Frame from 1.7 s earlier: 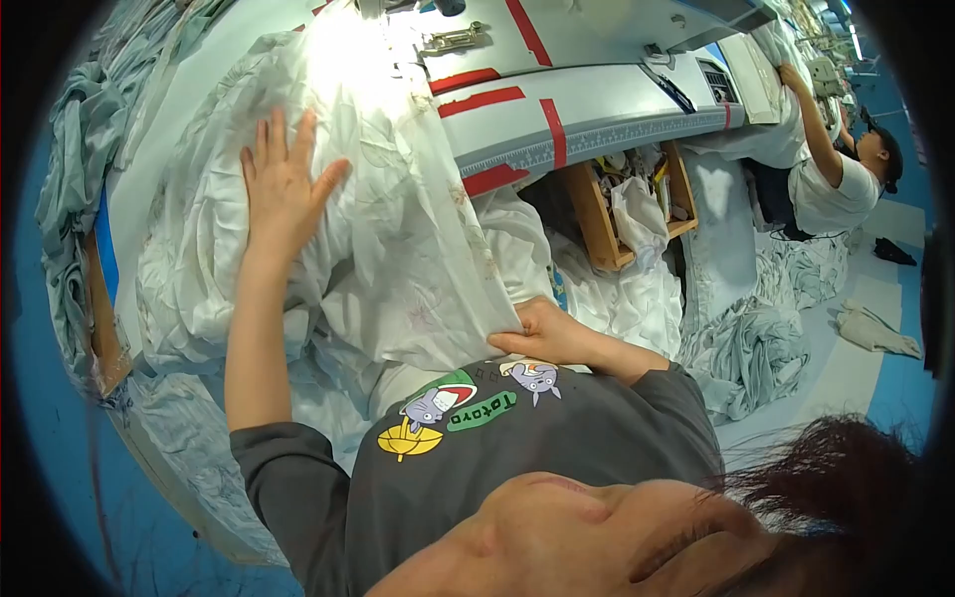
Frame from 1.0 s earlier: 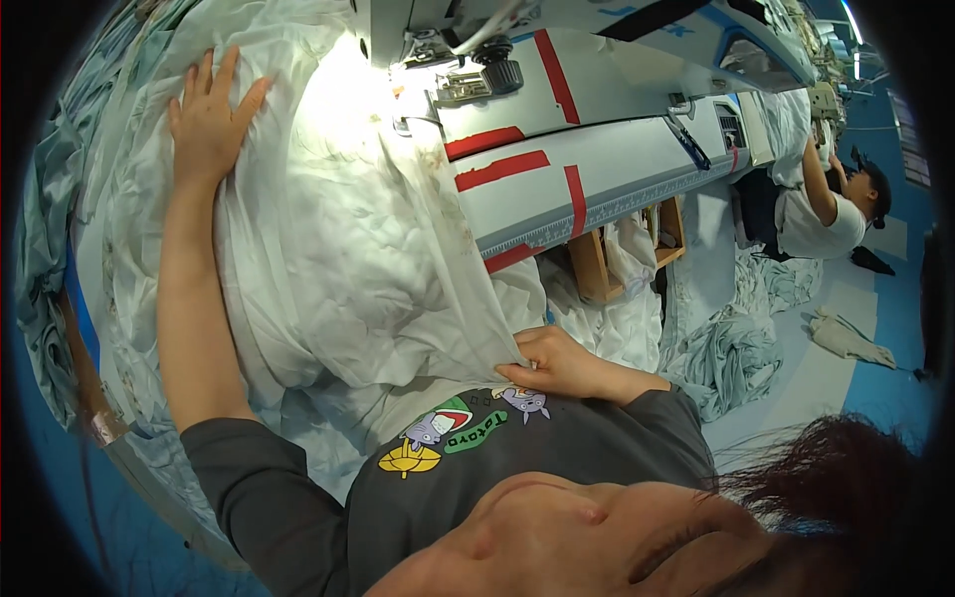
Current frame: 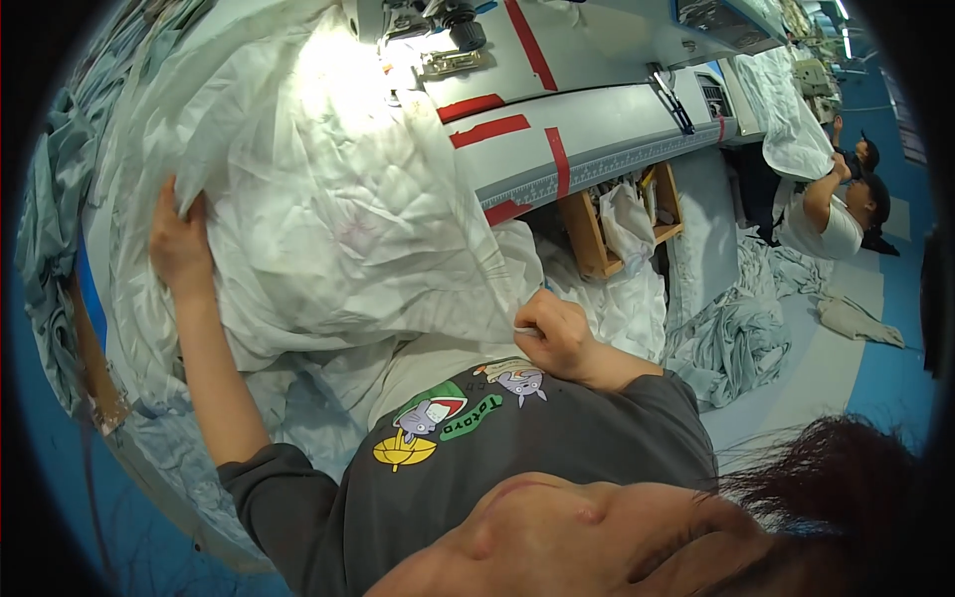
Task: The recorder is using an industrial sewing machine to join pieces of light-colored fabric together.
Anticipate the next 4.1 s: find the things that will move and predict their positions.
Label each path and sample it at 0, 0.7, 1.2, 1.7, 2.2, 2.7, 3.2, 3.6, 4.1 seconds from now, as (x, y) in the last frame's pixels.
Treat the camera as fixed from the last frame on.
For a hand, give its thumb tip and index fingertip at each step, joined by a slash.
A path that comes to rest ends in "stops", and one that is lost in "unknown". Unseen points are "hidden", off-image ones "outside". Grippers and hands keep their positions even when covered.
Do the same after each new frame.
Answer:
white printed fabric piece: (328, 201) (334, 199) (332, 211) (325, 180) (310, 186) (303, 186) (308, 187) (299, 186) (308, 179)
left hand: (195, 194)/(172, 175) (299, 166)/(240, 92) (266, 214)/(203, 166) (255, 158)/(202, 113) (244, 125)/(200, 89) (248, 122)/(207, 86) (246, 121)/(206, 83) (245, 116)/(207, 78) (241, 114)/(210, 76)
right hand: (522, 325)/(523, 322) (494, 307)/(507, 279) (484, 315)/(494, 296) (469, 253)/(484, 223) (446, 138)/(460, 101) (427, 154)/(445, 157) (582, 354)/(588, 360) (578, 268)/(583, 260) (492, 204)/(492, 196)

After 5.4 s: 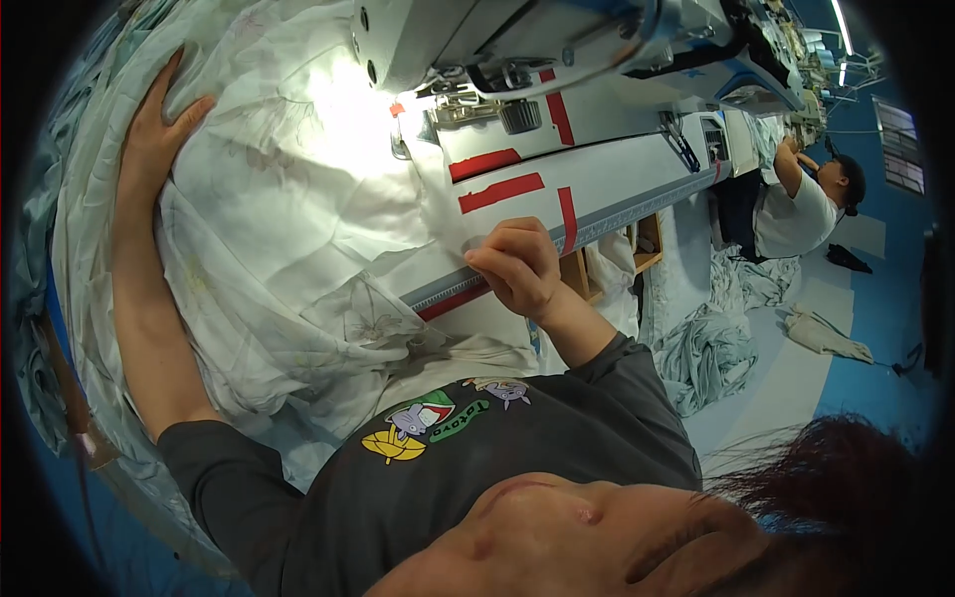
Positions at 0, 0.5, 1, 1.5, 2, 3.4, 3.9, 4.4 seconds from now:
white printed fabric piece: (276, 209) (261, 199) (254, 216) (218, 233) (249, 427) hidden hidden hidden
pale green fabric piece: hidden hidden hidden hidden hidden (158, 264) (137, 321) (125, 412)
left hand: (207, 99)/(180, 53) (189, 57)/(171, 21) (181, 45)/(163, 16) (140, 134)/(85, 111) (477, 444)/(485, 406) (141, 424)/(109, 455) unknown
right hand: (473, 254)/(473, 253) (481, 238)/(485, 233) (493, 249)/(492, 245) (489, 227)/(488, 221) (445, 387)/(415, 315) (303, 176)/(287, 176) (130, 232)/(133, 73) unknown

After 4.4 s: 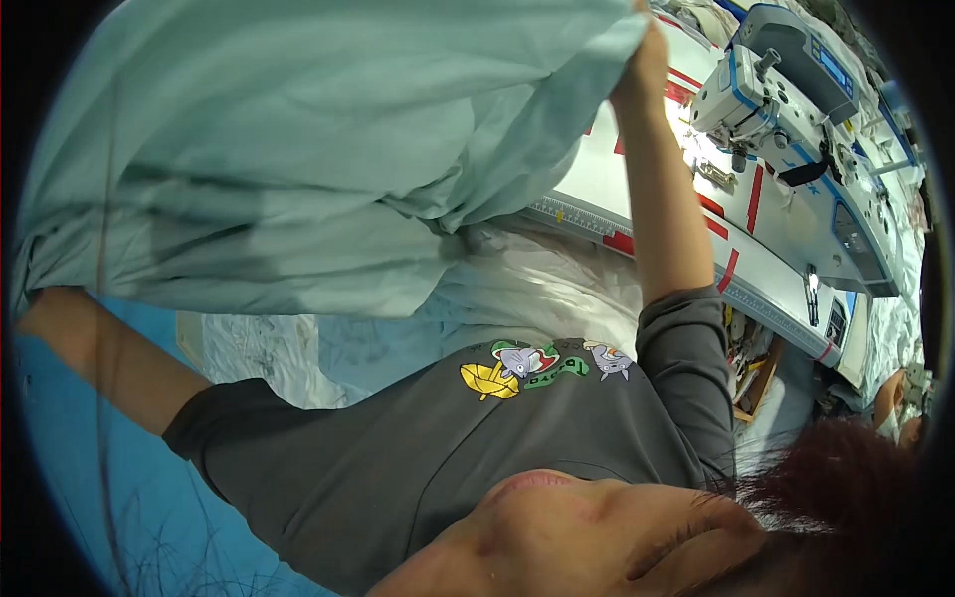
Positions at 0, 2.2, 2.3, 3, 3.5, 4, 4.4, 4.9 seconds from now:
pale green fabric piece: (336, 157) (522, 229) (523, 236) (505, 274) (510, 270) (523, 276) (526, 274) (532, 275)
left hand: (38, 249)/(49, 224) (407, 109)/(420, 98) (378, 113)/(392, 102) (285, 113)/(293, 112) (361, 103)/(367, 94) (406, 134)/(398, 136) (366, 104)/(364, 104) (355, 96)/(350, 100)
right hand: (631, 8)/(605, 3) (731, 195)/(723, 199) (751, 212)/(742, 217) (714, 259)/(714, 259) (709, 261)/(710, 261) (723, 251)/(721, 250) (723, 274)/(725, 274) (733, 271)/(731, 268)

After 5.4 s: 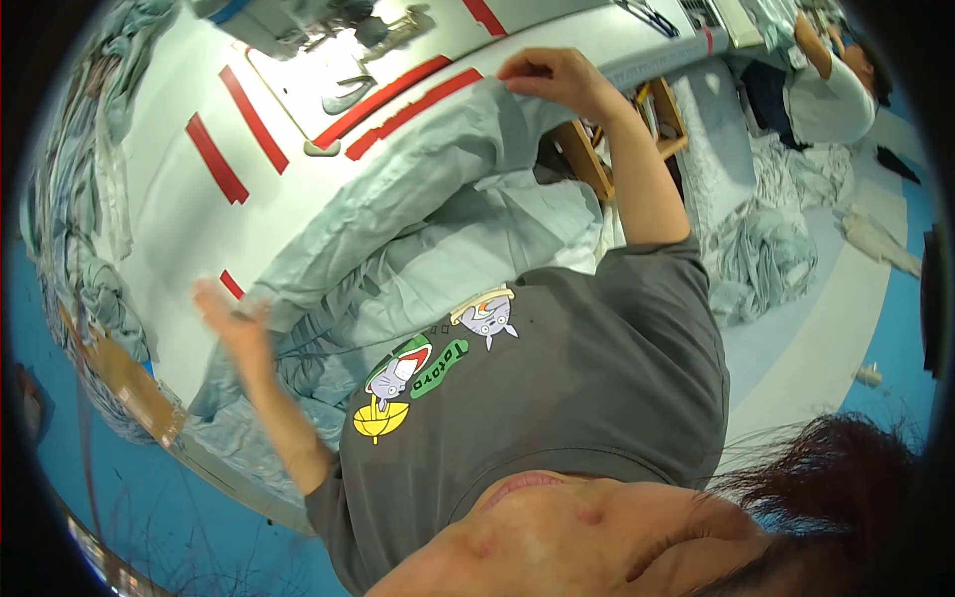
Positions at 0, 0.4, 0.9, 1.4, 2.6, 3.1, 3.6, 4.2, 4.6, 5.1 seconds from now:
pale green fabric piece: (395, 231) (315, 219) (294, 189) (288, 164) (280, 207) (284, 198) (282, 195) (271, 186) (254, 186) (245, 179)
left hand: (216, 297)/(181, 292) (156, 190)/(146, 194) (168, 110)/(154, 114) (190, 36)/(184, 24) (377, 203)/(376, 142) (391, 217)/(406, 177) (399, 213)/(416, 199) (394, 204)/(398, 171) (377, 178)/(358, 106) (358, 166)/(350, 92)
right hand: (511, 86)/(504, 76) (431, 141)/(410, 127) (408, 94)/(378, 79) (414, 131)/(378, 117) (435, 190)/(433, 127) (451, 164)/(454, 153) (436, 183)/(438, 177) (438, 197)/(435, 187) (397, 104)/(352, 94) (390, 90)/(357, 77)

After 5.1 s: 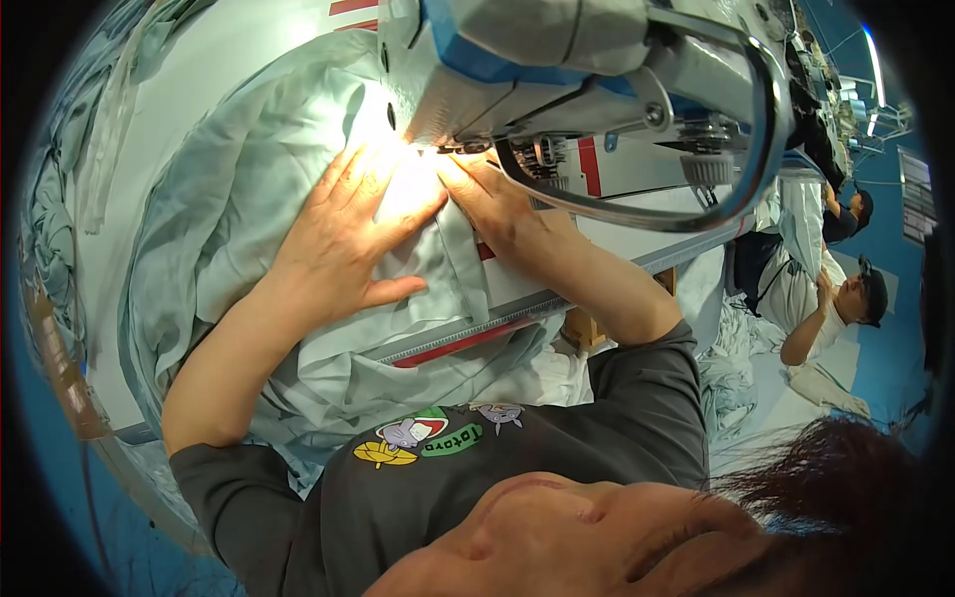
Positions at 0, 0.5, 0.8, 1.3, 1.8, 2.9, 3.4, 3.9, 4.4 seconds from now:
pale green fabric piece: (269, 231) (269, 224) (260, 225) (277, 247) (291, 244) (286, 243) stops
left hand: (406, 278)/(438, 194) (399, 273)/(433, 186) (397, 270)/(433, 183) (411, 298)/(439, 279) (416, 294)/(451, 274) (419, 314)/(435, 303) (423, 315)/(433, 305) (424, 310)/(432, 302) (421, 306)/(434, 297)
right hand: (467, 202)/(443, 173) (463, 202)/(435, 165) (473, 199)/(456, 172) (489, 281)/(497, 279) (551, 506)/(528, 479) (472, 296)/(470, 292) (468, 296)/(468, 293) (465, 297)/(466, 294) (463, 297)/(450, 275)

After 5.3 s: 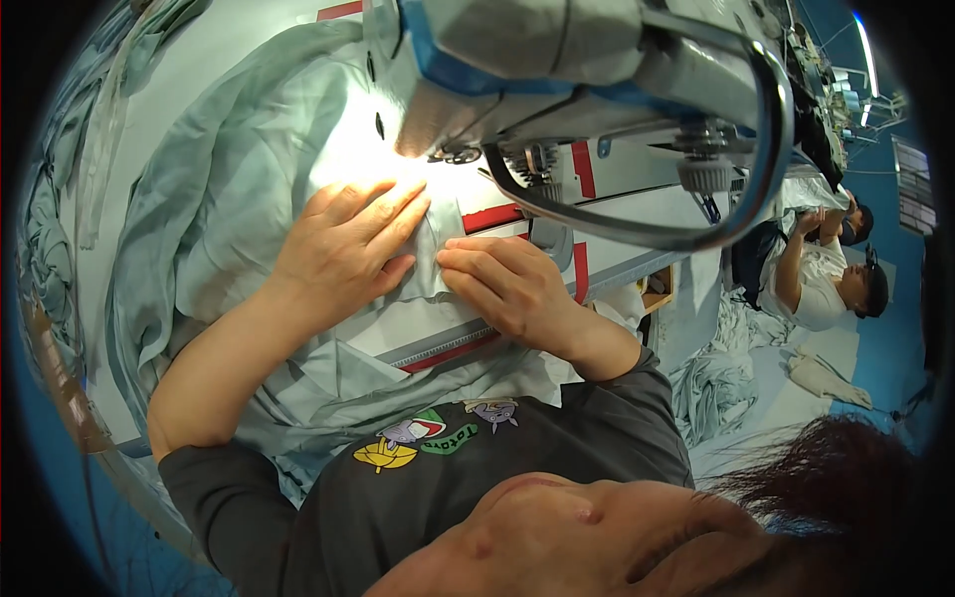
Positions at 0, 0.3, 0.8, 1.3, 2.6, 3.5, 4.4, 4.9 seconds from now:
pale green fabric piece: (254, 216) (247, 213) (254, 223) (254, 232) (237, 200) (213, 192) (254, 259) (320, 482)
left hand: (394, 258)/(422, 203) (394, 258)/(424, 202) (396, 273)/(428, 239) (393, 287)/(429, 260) (389, 268)/(421, 216) (352, 222)/(381, 195) (210, 111)/(201, 98) (254, 538)/(253, 552)
right hand: (466, 285)/(449, 269) (464, 276)/(447, 260) (461, 277)/(448, 260) (459, 287)/(450, 269) (462, 263)/(440, 233) (437, 238)/(414, 201) (449, 239)/(432, 227) (416, 348)/(384, 345)

